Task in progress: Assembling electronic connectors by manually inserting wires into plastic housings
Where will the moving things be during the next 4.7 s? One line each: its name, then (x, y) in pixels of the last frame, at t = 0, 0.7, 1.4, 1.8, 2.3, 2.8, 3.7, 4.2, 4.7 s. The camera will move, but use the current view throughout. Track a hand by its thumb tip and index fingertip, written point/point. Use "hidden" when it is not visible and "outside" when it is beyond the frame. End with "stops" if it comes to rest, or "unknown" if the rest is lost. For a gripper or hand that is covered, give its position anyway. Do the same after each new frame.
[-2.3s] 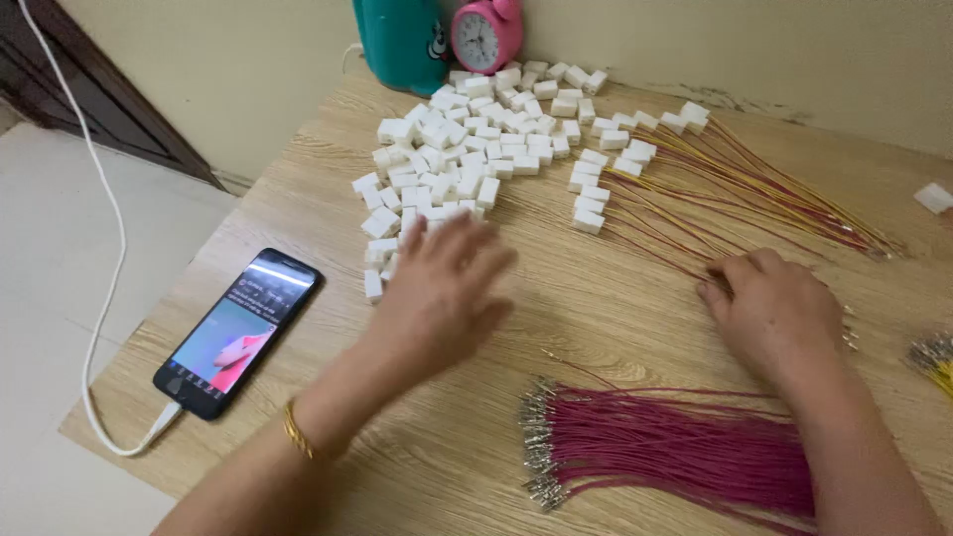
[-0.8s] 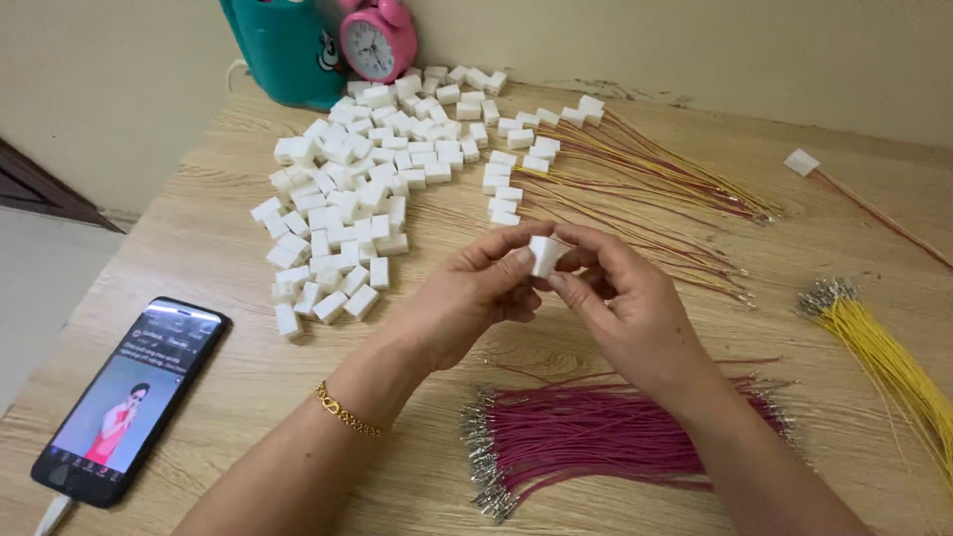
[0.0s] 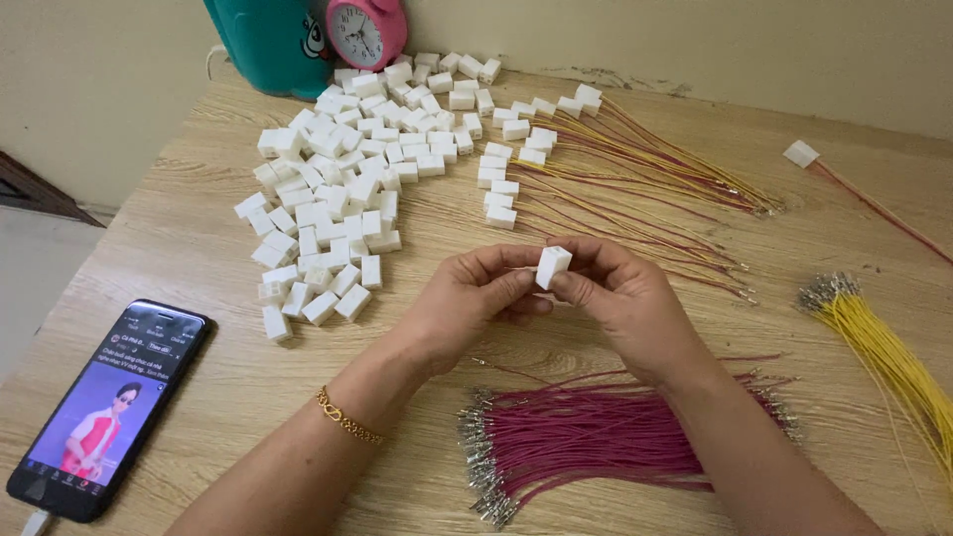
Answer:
white plastic connector housing: (552, 266) (556, 265) (548, 288) (513, 241) (518, 248) (517, 246) (531, 260) stops
magenta wire with metal terminals: hidden hidden hidden hidden (629, 378) (648, 333) (683, 303) (679, 304) (673, 302)
left hand: (532, 274)/(547, 256) (535, 279)/(545, 252) (533, 280)/(550, 238) (504, 252)/(509, 222) (509, 255)/(511, 229) (511, 259)/(519, 234) (526, 273)/(533, 246) stops
right hand: (553, 272)/(551, 245) (554, 277)/(554, 247) (560, 292)/(551, 238) (554, 354)/(556, 345) (547, 395)/(558, 383) (575, 318)/(561, 307) (596, 271)/(593, 264) (587, 277)/(582, 273) (590, 278)/(587, 271)

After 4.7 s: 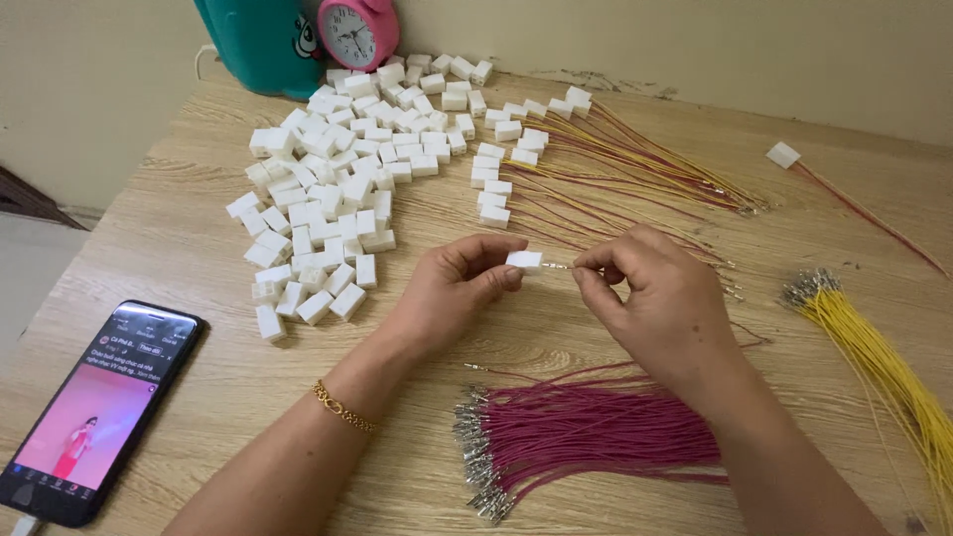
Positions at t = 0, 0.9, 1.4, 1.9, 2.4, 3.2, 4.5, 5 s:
magenta wire with metal terminals: (663, 298) (652, 329) (651, 330) (650, 331) (649, 328) (658, 327) (642, 329) (643, 327)
yellow wire with metal terminals: hidden hidden hidden hidden hidden hidden (888, 328) (642, 300)
left hand: (518, 275)/(525, 248) (521, 279)/(523, 255) (525, 285)/(528, 260) (526, 285)/(526, 261) (525, 280)/(526, 255) (521, 282)/(523, 260) (519, 288)/(526, 277) (527, 283)/(536, 252)
right hand: (582, 275)/(578, 268) (556, 285)/(551, 281) (559, 290)/(554, 286) (561, 280)/(553, 280) (559, 277)/(549, 279) (596, 295)/(585, 295) (813, 237)/(808, 227) (553, 267)/(542, 256)

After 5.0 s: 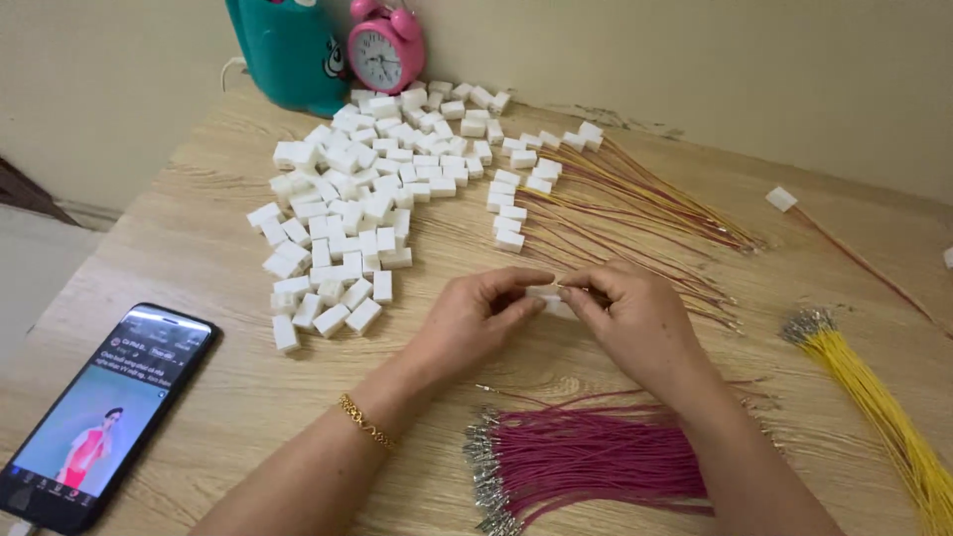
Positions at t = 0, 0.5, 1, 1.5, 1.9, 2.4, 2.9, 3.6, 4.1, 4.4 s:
yellow wire with metal terminals: (655, 331) (651, 338) (652, 338) (666, 337) (665, 339) (665, 339) (663, 342) (661, 353) stops
left hand: (543, 308)/(553, 278) (540, 303)/(544, 287) (542, 304)/(546, 290) (529, 291)/(532, 268) (534, 298)/(534, 273) (536, 299)/(536, 276) (537, 306)/(539, 278) (544, 316)/(546, 288) (537, 304)/(536, 278) (540, 307)/(542, 280)
right hand: (570, 294)/(559, 282) (565, 300)/(555, 292) (563, 295)/(557, 294) (599, 283)/(592, 292) (595, 283)/(590, 293) (592, 284)/(592, 300) (588, 292)/(592, 304) (570, 298)/(580, 312) (578, 294)/(570, 297) (577, 300)/(567, 306)

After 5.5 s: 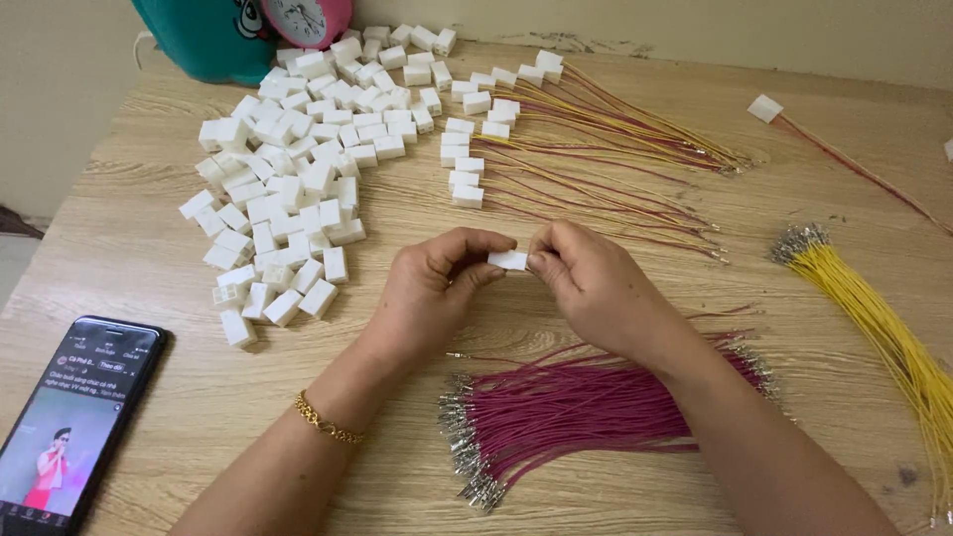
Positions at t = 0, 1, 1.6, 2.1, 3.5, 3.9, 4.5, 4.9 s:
white plastic connector housing: (508, 261) (475, 125) hidden hidden hidden hidden hidden hidden
magenta wire with metal terminals: (634, 307) (596, 168) hidden hidden hidden hidden hidden hidden
yellow wire with metal terminals: (633, 296) (595, 162) hidden hidden hidden hidden hidden hidden
bunch of wired white connectors: (573, 150) (573, 150) (570, 129) (581, 82) (588, 85) stops
magenta wire with metal terminals: (578, 345) (578, 345) (578, 345) (578, 345) (621, 334) (619, 333) (626, 326) (625, 322)
left hand: (501, 269)/(506, 245) (459, 127)/(463, 97) (478, 178)/(488, 153) (492, 128)/(504, 101) (432, 116)/(429, 96) (437, 138)/(435, 127) (473, 243)/(483, 208) (433, 244)/(442, 224)
right hand: (535, 256)/(539, 267) (602, 222)/(605, 198) (571, 167)/(577, 163) (611, 103)/(610, 101) (553, 329)/(550, 331) (553, 327)/(550, 328) (594, 273)/(583, 270) (618, 274)/(607, 277)

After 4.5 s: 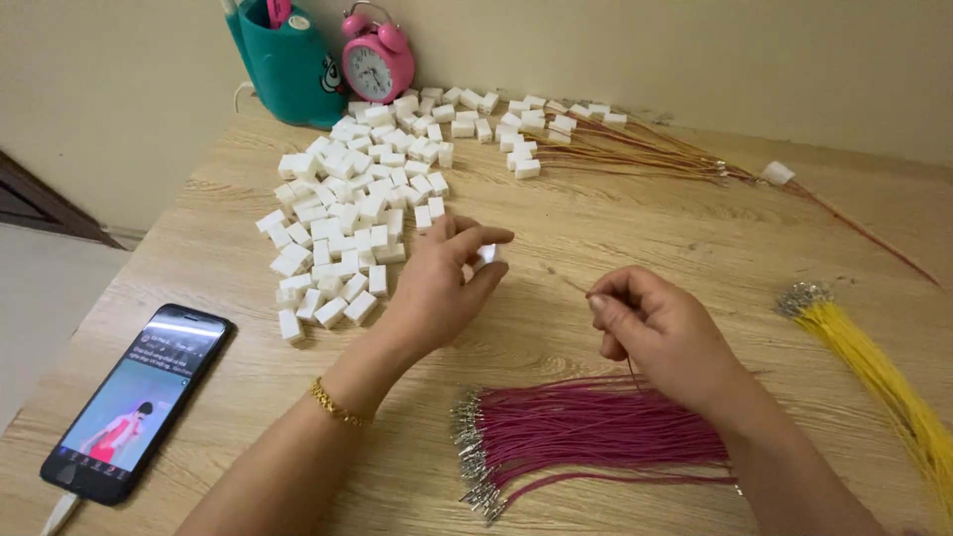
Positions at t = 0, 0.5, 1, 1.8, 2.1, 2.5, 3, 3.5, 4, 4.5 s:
white plastic connector housing: (485, 255) (489, 262) (494, 272) (488, 266) (504, 267) (505, 255) (505, 260) (503, 251) (511, 268) (510, 266)
magenta wire with metal terminals: (628, 357) (627, 353) (601, 356) (685, 294) (723, 266) (642, 291) (656, 285) (656, 284) (651, 287) (640, 289)
left hand: (495, 273)/(507, 242) (460, 271)/(470, 254) (495, 267)/(504, 261) (488, 262)/(496, 254) (499, 264)/(510, 247) (496, 271)/(507, 240) (503, 272)/(511, 230) (481, 252)/(505, 232) (500, 274)/(513, 241) (498, 271)/(511, 244)
right hand: (600, 305)/(591, 302) (620, 306)/(611, 308) (593, 309)/(583, 307) (806, 311)/(787, 349) (672, 259)/(671, 238) (562, 263)/(556, 261) (587, 257)/(577, 254) (585, 253)/(576, 251) (574, 268)/(568, 263) (569, 270)/(564, 267)

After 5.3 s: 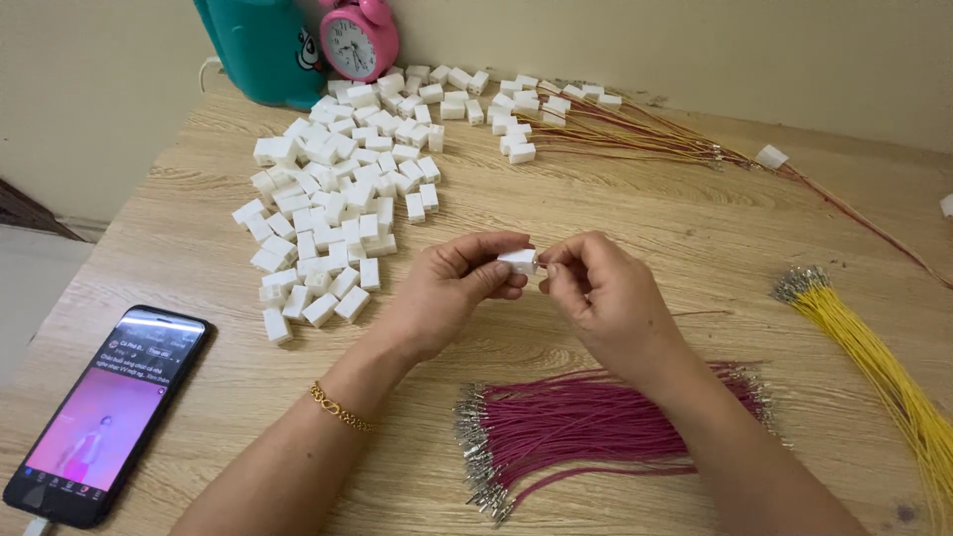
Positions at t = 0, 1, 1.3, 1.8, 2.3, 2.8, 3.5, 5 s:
white plastic connector housing: (518, 262) (523, 262) (520, 264) (519, 263) (520, 267) (514, 264) (498, 263) (502, 262)
magenta wire with metal terminals: (633, 299) (636, 307) (633, 308) (636, 311) (635, 311) (636, 314) (620, 312) (612, 304)
yellow wire with metal terminals: hidden hidden hidden hidden hidden hidden (894, 383) (674, 274)
right hand: (553, 272)/(549, 269) (554, 267)/(552, 266) (552, 268)/(550, 264) (554, 269)/(549, 266) (547, 273)/(544, 268) (568, 285)/(558, 282) (795, 299)/(810, 295) (581, 238)/(576, 232)

